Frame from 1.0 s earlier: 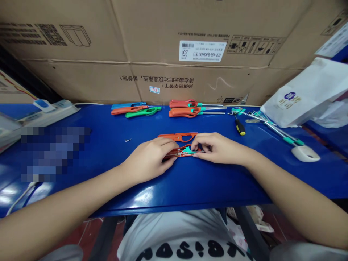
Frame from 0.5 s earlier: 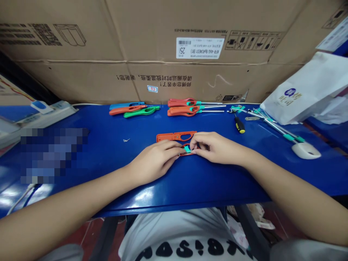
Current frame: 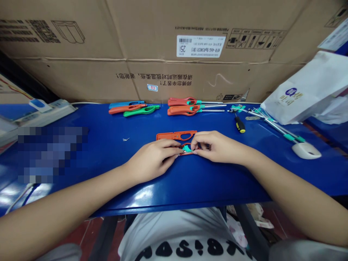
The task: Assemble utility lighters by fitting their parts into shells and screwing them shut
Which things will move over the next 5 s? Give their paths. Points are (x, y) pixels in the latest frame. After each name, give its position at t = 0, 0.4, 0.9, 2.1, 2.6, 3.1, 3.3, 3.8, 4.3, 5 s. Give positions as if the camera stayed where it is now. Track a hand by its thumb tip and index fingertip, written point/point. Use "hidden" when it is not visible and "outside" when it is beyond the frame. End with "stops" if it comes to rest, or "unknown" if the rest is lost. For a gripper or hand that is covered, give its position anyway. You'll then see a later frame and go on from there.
orange shell cover: (176, 136) (176, 136) (174, 136) (177, 137) (181, 136) (181, 148) (181, 149) (180, 150) (180, 150) (183, 151)
left hand: (177, 155)/(185, 153) (176, 154)/(182, 154) (171, 152)/(172, 153) (163, 140)/(168, 139) (169, 141)/(173, 132) (172, 158)/(173, 148) (170, 159)/(172, 149) (168, 157)/(171, 151) (168, 157)/(171, 151) (174, 157)/(170, 155)
right hand: (197, 151)/(194, 152) (198, 150)/(194, 151) (193, 158)/(179, 151) (195, 140)/(195, 141) (193, 131)/(190, 130) (190, 154)/(185, 144) (189, 157)/(184, 145) (189, 157)/(182, 144) (188, 157)/(182, 146) (190, 156)/(183, 153)

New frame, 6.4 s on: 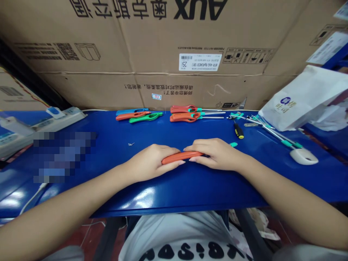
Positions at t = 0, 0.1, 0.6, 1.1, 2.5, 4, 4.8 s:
orange lighter body with metal nozzle: (183, 157) (184, 159) (182, 156) (182, 153) (178, 147) (176, 146) (178, 117)
orange shell cover: (183, 155) (184, 157) (181, 154) (182, 152) (178, 145) (175, 145) (177, 116)
left hand: (182, 164)/(184, 160) (182, 167)/(184, 164) (177, 164)/(179, 158) (172, 156)/(175, 153) (177, 154)/(172, 158) (177, 151)/(174, 146) (168, 146)/(170, 142)
right hand: (192, 159)/(184, 153) (191, 161)/(185, 158) (196, 159)/(194, 158) (197, 158)/(194, 152) (203, 145)/(197, 144) (179, 151)/(179, 143) (186, 113)/(181, 108)

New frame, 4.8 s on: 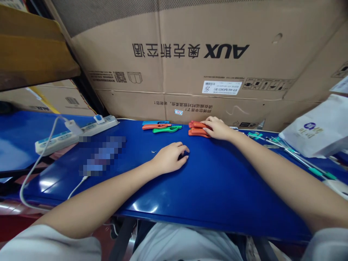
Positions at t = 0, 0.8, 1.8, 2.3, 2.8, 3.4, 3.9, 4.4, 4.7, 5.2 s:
orange lighter body with metal nozzle: (199, 132) (210, 137) stops
orange shell cover: (199, 131) (210, 136) stops
green shell half: (167, 129) (167, 129) (167, 132) (194, 161) (197, 157) (199, 157) (200, 158) stops
green shell half: (167, 130) (167, 130) (167, 133) (195, 158) (213, 141) (200, 176) (202, 172) stops
left hand: (187, 157)/(189, 154) (188, 159)/(191, 154) (189, 159)/(193, 157) (194, 167)/(194, 149) (191, 160)/(192, 149) (196, 165)/(199, 159) (190, 169)/(197, 166) (189, 165)/(197, 164) (189, 165)/(198, 165) (190, 167)/(199, 165)
right hand: (204, 128)/(200, 123) (190, 135)/(189, 134) (174, 128)/(174, 128) (204, 162)/(205, 164) (220, 144)/(223, 145) (210, 169)/(208, 161) (212, 169)/(208, 166) (212, 170)/(209, 167) stops

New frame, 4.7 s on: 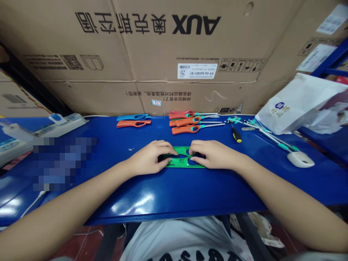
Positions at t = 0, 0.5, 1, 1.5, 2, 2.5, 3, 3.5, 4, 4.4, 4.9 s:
green shell half: (181, 150) (181, 150) (183, 150) (183, 150) (183, 150) (176, 146) stops
metal nozzle tube with wires and teal collar: hidden hidden (263, 128) (253, 115) (211, 128) (207, 143) (205, 145) (200, 156) (198, 156) stops
left hand: (170, 159)/(178, 157) (170, 161)/(179, 157) (171, 161)/(178, 158) (171, 161)/(178, 158) (179, 170)/(182, 161) (171, 164)/(171, 157) (172, 149)/(174, 139) (178, 158)/(181, 154) (176, 161)/(182, 156) (177, 161)/(181, 157) (178, 161)/(180, 159)
right hand: (192, 160)/(191, 158) (192, 160)/(191, 158) (246, 124)/(246, 118) (247, 115)/(246, 113) (208, 130)/(206, 129) (199, 142)/(194, 143) (198, 147)/(193, 146) (191, 160)/(189, 158) (191, 158)/(189, 157) (191, 160)/(188, 157) (191, 161)/(186, 160)

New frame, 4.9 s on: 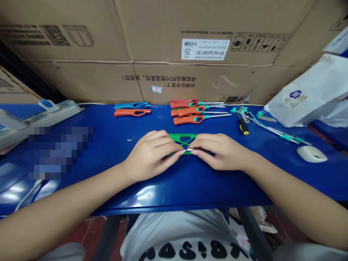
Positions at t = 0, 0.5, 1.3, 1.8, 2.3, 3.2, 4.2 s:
metal nozzle tube with wires and teal collar: (203, 151) (203, 153) (214, 147) (213, 143) (215, 144) stops
left hand: (181, 154)/(183, 152) (186, 153)/(183, 159) (182, 151)/(183, 148) (187, 145)/(184, 147) (187, 148)/(186, 149) (179, 152)/(183, 152) (177, 151)/(180, 152)
right hand: (195, 153)/(189, 153) (194, 158)/(194, 156) (203, 151)/(202, 150) (196, 151)/(202, 147) (195, 147)/(206, 147) (196, 155)/(206, 150) (204, 147)/(204, 151)

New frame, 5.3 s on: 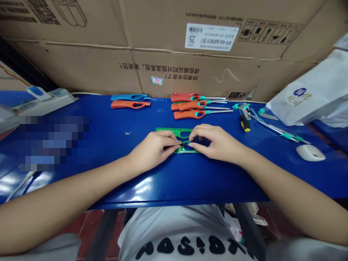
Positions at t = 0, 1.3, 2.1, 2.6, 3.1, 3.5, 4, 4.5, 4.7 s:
metal nozzle tube with wires and teal collar: (211, 150) (217, 151) (214, 153) (214, 152) (214, 151) (222, 150) stops
left hand: (180, 147)/(185, 148) (177, 149)/(185, 138) (179, 157)/(186, 156) (180, 159)/(186, 158) (180, 161)/(187, 161) (177, 159)/(186, 158) (177, 156)/(186, 155) stops
right hand: (191, 145)/(191, 144) (194, 143)/(187, 142) (200, 155)/(198, 158) (202, 158)/(198, 155) (200, 154)/(196, 159) (203, 133)/(200, 133) (244, 115)/(248, 115) (243, 112)/(247, 108) (243, 109)/(247, 101)

